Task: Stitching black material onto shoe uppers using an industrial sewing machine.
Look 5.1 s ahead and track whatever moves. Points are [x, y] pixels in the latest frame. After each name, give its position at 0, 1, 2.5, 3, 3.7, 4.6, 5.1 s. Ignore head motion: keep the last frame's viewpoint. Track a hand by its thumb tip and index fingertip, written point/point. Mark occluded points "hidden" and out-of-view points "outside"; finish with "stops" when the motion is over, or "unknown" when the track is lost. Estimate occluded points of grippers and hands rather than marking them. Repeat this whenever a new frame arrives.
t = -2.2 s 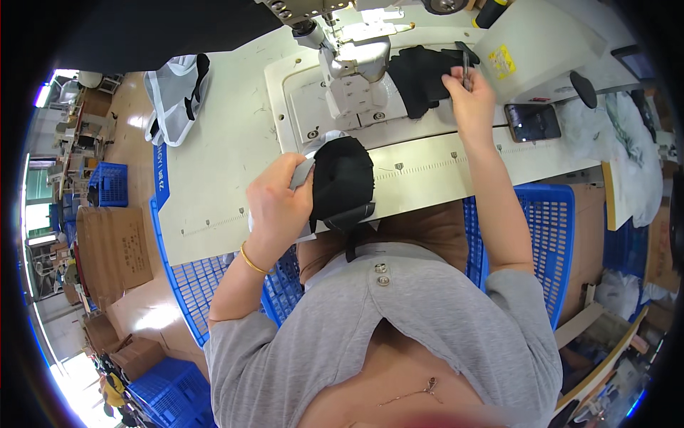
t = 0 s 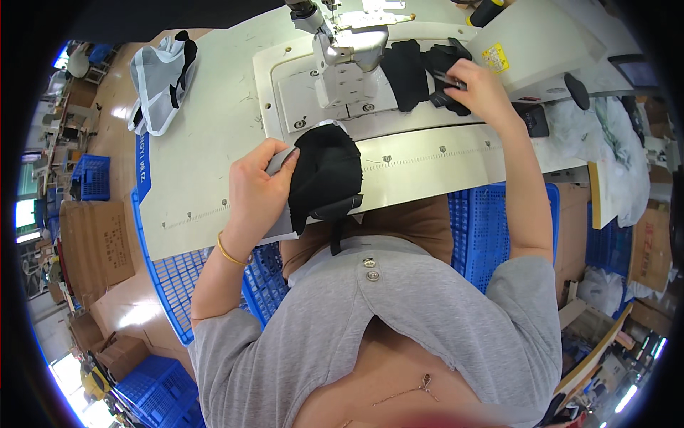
grey and black shoe upper with white trim: hidden [319, 179] [306, 215] [309, 211] [308, 211] [309, 219] [303, 214]
metal thread snips: [449, 80] [423, 41] [361, 147] [359, 145] [360, 153] [360, 152] [378, 155]
tapered black fabric piece: hidden [421, 50] [342, 190] [345, 190] [338, 197] [350, 198] [333, 190]
right hand: [453, 87]/[452, 75] [410, 54]/[414, 50] [340, 156]/[351, 154] [341, 154]/[351, 152] [341, 151]/[352, 142] [341, 161]/[348, 152] [355, 157]/[361, 145]

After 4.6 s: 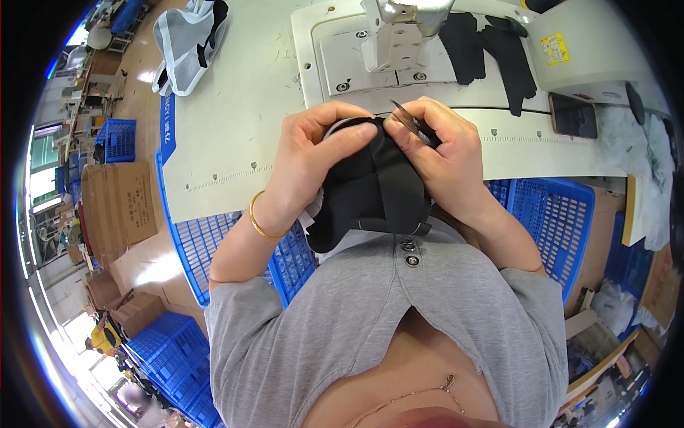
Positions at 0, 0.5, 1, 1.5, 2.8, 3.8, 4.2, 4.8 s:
grey and black shoe upper with white trim: [351, 193] [345, 187] [345, 183] [349, 191] [336, 174] [339, 175] [337, 176] [306, 118]
metal thread snips: [414, 124] [435, 130] [445, 130] [408, 135] [456, 131] [460, 131] [463, 130] [430, 116]
tapered black fabric piece: [399, 174] [381, 164] [383, 161] [385, 182] [378, 151] [384, 157] [386, 157] [344, 99]
left hand: [368, 130]/[374, 124] [358, 122]/[359, 119] [354, 123]/[352, 121] [367, 136]/[366, 129] [349, 117]/[346, 110] [356, 121]/[353, 114] [359, 121]/[357, 116] [354, 50]/[349, 46]
right hand: [392, 132]/[400, 123] [409, 129]/[416, 117] [416, 125]/[422, 118] [398, 139]/[399, 117] [424, 127]/[423, 123] [428, 124]/[437, 122] [429, 123]/[433, 109] [396, 113]/[400, 102]

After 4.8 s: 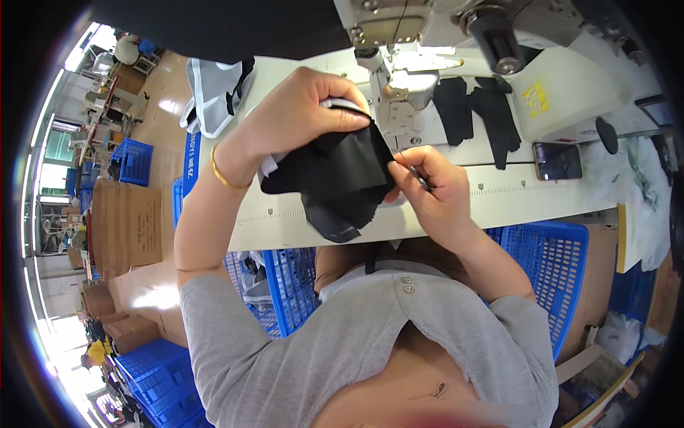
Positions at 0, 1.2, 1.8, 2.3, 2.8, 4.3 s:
grey and black shoe upper with white trim: [321, 177] [338, 130] [345, 129] [346, 124] [344, 124] [348, 113]
metal thread snips: [418, 177] [427, 110] [418, 117] [422, 134] [419, 139] [411, 128]
tapered black fabric piece: [351, 163] [360, 100] [359, 97] [370, 87] [364, 91] [360, 78]
left hand: [359, 123]/[356, 118] [338, 59]/[347, 56] [316, 66]/[309, 52] [380, 144]/[382, 121] [381, 146]/[391, 121] [378, 119]/[385, 103]
right hand: [391, 175]/[394, 166] [398, 112]/[394, 121] [390, 112]/[387, 119] [399, 140]/[383, 126] [395, 146]/[381, 123] [389, 142]/[374, 115]

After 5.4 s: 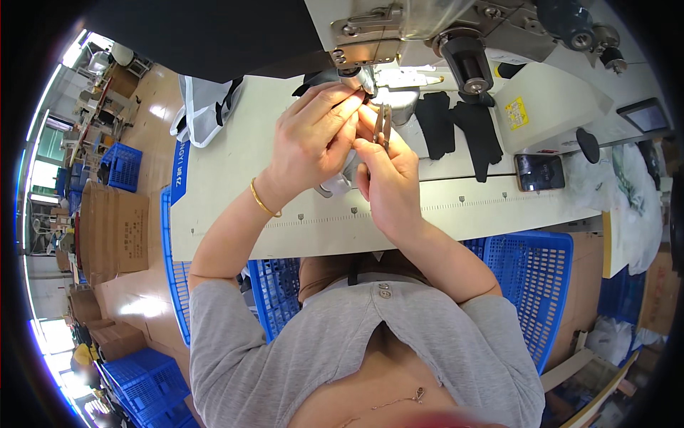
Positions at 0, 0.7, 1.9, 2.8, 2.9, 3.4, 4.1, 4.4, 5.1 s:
grey and black shoe upper with white trim: [329, 144] [331, 129] [332, 240] [330, 238] [328, 239] [327, 231] [325, 241] [328, 245] [331, 244]
metal thread snips: [383, 128] [338, 192] [393, 151] [374, 188] [374, 195] [380, 197] [373, 238] [375, 214] [376, 213]
tapered black fabric piece: [326, 81] [333, 105] [349, 188] [333, 174] [327, 176] [353, 168] [335, 220] stops
left hand: [350, 113]/[357, 97] [325, 63]/[337, 47] [332, 201]/[341, 187] [325, 189]/[327, 197] [328, 195]/[326, 195] [330, 191]/[335, 184] [329, 204]/[323, 204] [325, 205]/[325, 200] [329, 196]/[323, 191]
right hand: [362, 142]/[352, 109] [334, 192]/[318, 177] [364, 169]/[370, 169] [350, 206]/[355, 207] [348, 209]/[352, 208] [352, 203]/[354, 193] [365, 225]/[347, 209] [362, 224]/[352, 203] [360, 221]/[358, 205]

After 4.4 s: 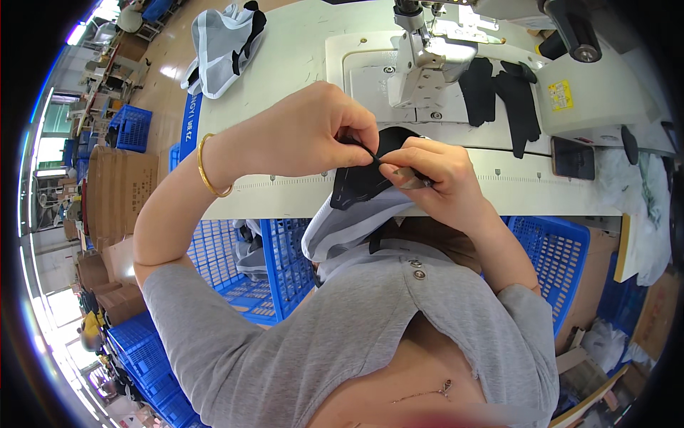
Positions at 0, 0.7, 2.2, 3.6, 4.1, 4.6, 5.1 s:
grey and black shoe upper with white trim: [358, 209] [361, 207] [364, 164] [396, 145] [396, 142] [402, 138] [399, 119]
metal thread snips: [413, 178] [414, 177] [448, 112] [460, 99] [464, 103] [467, 87] [469, 78]
tapered black fabric piece: [360, 180] [364, 179] [378, 97] [410, 54] [406, 56] [408, 47] [397, 33]
left hand: [358, 162]/[359, 156] [363, 152]/[356, 146] [398, 54]/[401, 51] [403, 109]/[424, 71] [397, 109]/[413, 82] [400, 97]/[414, 69] [394, 77]/[411, 52]
right hand: [397, 188]/[389, 162] [395, 184]/[395, 165] [418, 108]/[425, 124] [428, 102]/[433, 113] [431, 107]/[426, 112] [431, 92]/[427, 99] [438, 84]/[435, 92]

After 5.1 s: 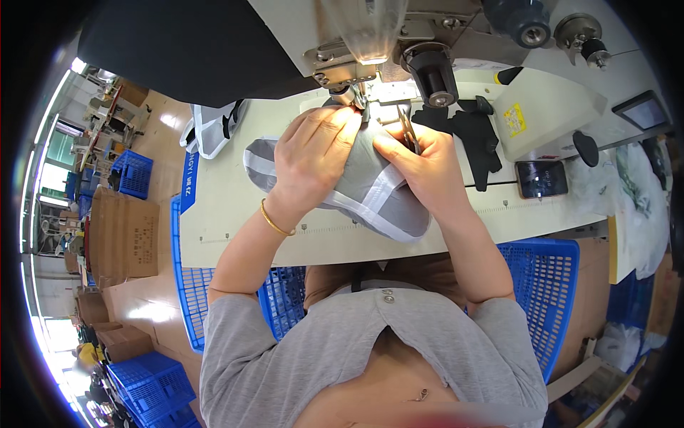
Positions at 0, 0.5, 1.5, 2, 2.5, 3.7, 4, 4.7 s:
grey and black shoe upper with white trim: [351, 177] [348, 177] [353, 171] [332, 162] [294, 185] [328, 251] [330, 250] [326, 245]
metal thread snips: [408, 129] [409, 136] [411, 129] [414, 138] [369, 176] [398, 208] [400, 183] [388, 208]
tapered black fabric piece: [342, 103] [337, 104] [328, 107] [326, 108] hidden [375, 209] [372, 205] [365, 192]
left hand: [345, 141]/[354, 118] [355, 134]/[366, 115] [350, 139]/[357, 117] [350, 211]/[344, 199] [282, 184]/[281, 166] [361, 207]/[368, 215] [366, 209]/[369, 216] [358, 186]/[366, 211]
right hand: [380, 141]/[381, 148] [383, 147]/[383, 150] [384, 136]/[387, 145] [387, 144]/[388, 151] [342, 193]/[341, 164] [381, 220]/[377, 222] [385, 193]/[379, 202] [369, 217]/[373, 226]

